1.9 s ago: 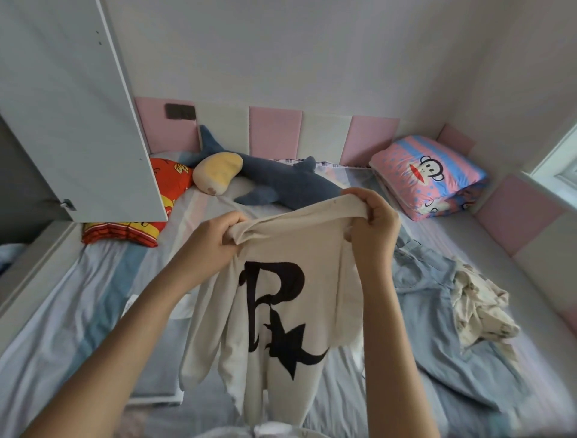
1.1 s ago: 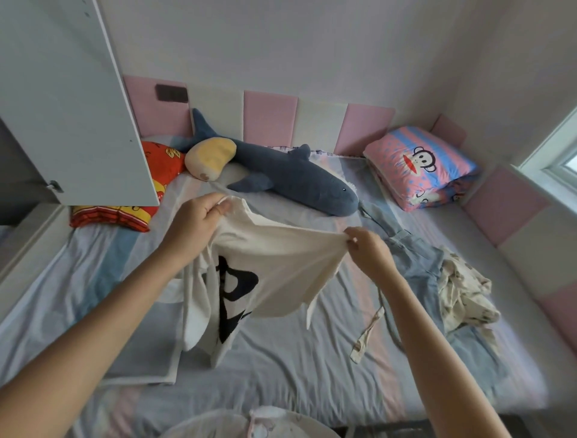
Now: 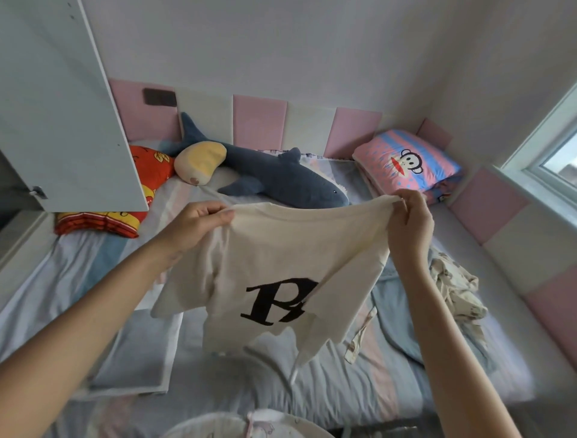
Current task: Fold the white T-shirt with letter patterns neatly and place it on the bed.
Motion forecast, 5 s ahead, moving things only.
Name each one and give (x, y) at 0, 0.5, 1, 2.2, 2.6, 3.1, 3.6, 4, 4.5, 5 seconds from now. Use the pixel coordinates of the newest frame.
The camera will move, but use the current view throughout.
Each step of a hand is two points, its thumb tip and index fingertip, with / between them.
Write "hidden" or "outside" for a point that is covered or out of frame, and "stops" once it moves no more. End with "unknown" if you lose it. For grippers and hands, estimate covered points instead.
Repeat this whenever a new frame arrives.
white T-shirt with black R and star print: (284, 275) (285, 282) (294, 291) (295, 302) (292, 341) (293, 179) (269, 267) (258, 322) (257, 330) (255, 343)
left hand: (236, 212)/(236, 224) (246, 216)/(242, 234) (251, 218)/(241, 211) (243, 278)/(232, 284) (222, 260)/(213, 251) (200, 118)/(210, 116) (194, 292)/(203, 290) (178, 398)/(187, 396) (211, 388)/(209, 386) (248, 296)/(246, 274)
right hand: (404, 208)/(392, 196) (389, 202)/(379, 190) (380, 233)/(382, 225) (349, 305)/(361, 309) (387, 303)/(396, 301) (408, 159)/(413, 150) (347, 311)/(339, 305) (336, 395)/(329, 394) (310, 376)/(313, 381) (272, 293)/(274, 277)

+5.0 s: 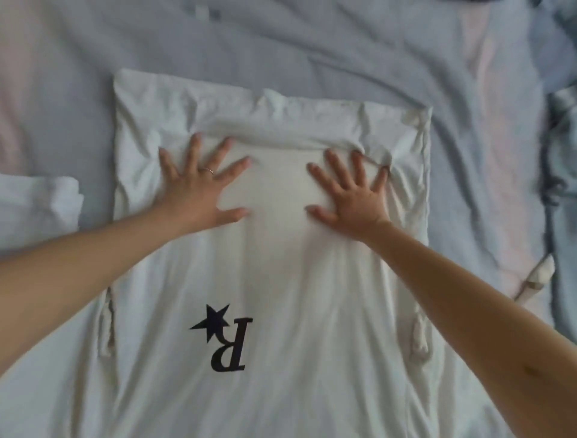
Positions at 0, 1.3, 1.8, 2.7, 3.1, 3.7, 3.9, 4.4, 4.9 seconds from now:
white T-shirt with black R and star print: (270, 271) (270, 271) (270, 271) (281, 243) (271, 234) (270, 240) stops
left hand: (249, 209)/(244, 152) (234, 124)/(227, 85) (236, 124)/(231, 87) (142, 85)/(132, 85) (118, 62)/(113, 68) (171, 108)/(159, 64) (172, 103)/(157, 65) (291, 267)/(292, 222) (291, 346)/(290, 304)
right hand: (310, 206)/(316, 163) (405, 113)/(425, 81) (358, 101)/(381, 72) (256, 94)/(261, 66) (258, 97)/(261, 65) (256, 97)/(260, 65) (248, 102)/(254, 70) (406, 184)/(418, 157) (418, 324)/(432, 287)

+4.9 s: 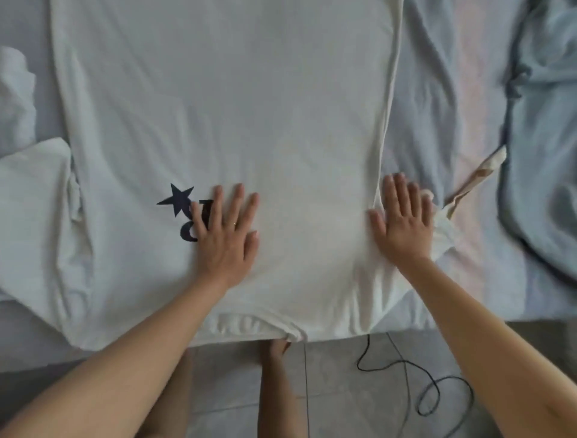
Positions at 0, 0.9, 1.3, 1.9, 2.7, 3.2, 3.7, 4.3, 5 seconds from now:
white T-shirt with black R and star print: (230, 149) (240, 173) (240, 182) (230, 182) (229, 186) (229, 177) (229, 177) (229, 177) (211, 139)
left hand: (253, 233)/(252, 196) (398, 328)/(396, 291) (297, 261)/(338, 265) (282, 269)/(284, 255) (242, 275)/(239, 272) (286, 254)/(277, 211) (303, 240)/(299, 193) outside (151, 320)/(161, 268)
right hand: (371, 213)/(389, 183) (483, 252)/(475, 256) (380, 283)/(364, 249) (332, 212)/(332, 209) (310, 182)/(306, 177) (320, 223)/(326, 185) (340, 334)/(346, 285) (152, 304)/(158, 271) (226, 229)/(205, 230)

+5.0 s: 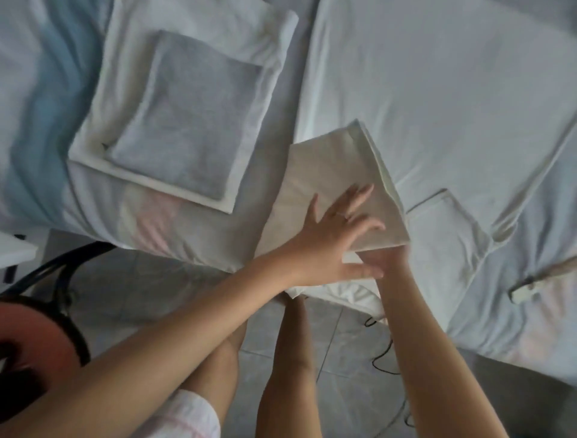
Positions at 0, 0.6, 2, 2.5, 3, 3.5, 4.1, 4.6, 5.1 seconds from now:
white T-shirt with black R and star print: (419, 140) (428, 153) (412, 150) (410, 159) (410, 159) (410, 159) (410, 186) (413, 214) (391, 164)
left hand: (381, 264)/(381, 229) (317, 183)/(307, 166) (281, 265)/(302, 221) (272, 268)/(297, 226) (308, 188)/(304, 137) (257, 279)/(304, 258) (294, 250)/(281, 258) (278, 269)/(287, 284) (354, 59)/(354, 49)
right hand: (389, 213)/(361, 206) (389, 219)/(392, 216) (380, 193)/(384, 190) (331, 190)/(333, 161) (347, 192)/(364, 156) (353, 335)/(345, 300) (442, 308)/(415, 290) (442, 346)/(447, 359) (499, 147)/(500, 142)

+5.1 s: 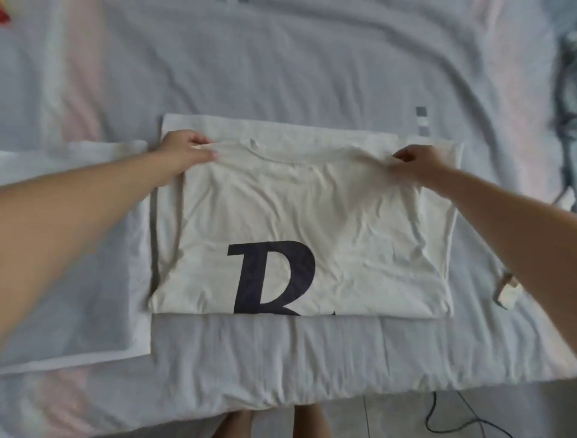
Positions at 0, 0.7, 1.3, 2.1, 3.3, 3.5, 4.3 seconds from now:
white T-shirt with black R and star print: (305, 221) (308, 218) (308, 215) (296, 209) (215, 206) (213, 206) (210, 17)
left hand: (215, 152)/(213, 144) (216, 122)/(201, 120) (255, 159)/(229, 121) (204, 277)/(158, 266) (140, 274)/(137, 285) (136, 271)/(128, 285) (57, 37)/(29, 58)
right hand: (390, 166)/(390, 161) (410, 140)/(414, 141) (396, 177)/(421, 147) (428, 311)/(428, 319) (239, 299)/(238, 258) (303, 294)/(298, 259) (358, 107)/(354, 13)

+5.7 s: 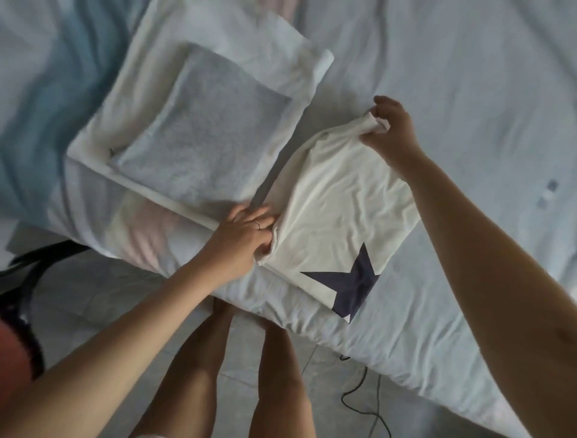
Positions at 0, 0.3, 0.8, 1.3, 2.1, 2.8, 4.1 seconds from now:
white T-shirt with black R and star print: (341, 217) (339, 205) (340, 204) (351, 199) (333, 199) (342, 198) (362, 209)
left hand: (249, 244)/(262, 249) (291, 179)/(306, 180) (326, 114)/(326, 103) (277, 220)/(282, 188) (241, 237)/(240, 243) (289, 218)/(280, 182) (313, 219)/(310, 194)
right hand: (364, 137)/(363, 126) (370, 155)/(374, 142) (393, 108)/(403, 80) (349, 214)/(359, 181) (334, 86)/(337, 90) (345, 161)/(343, 128) (414, 240)/(390, 231)

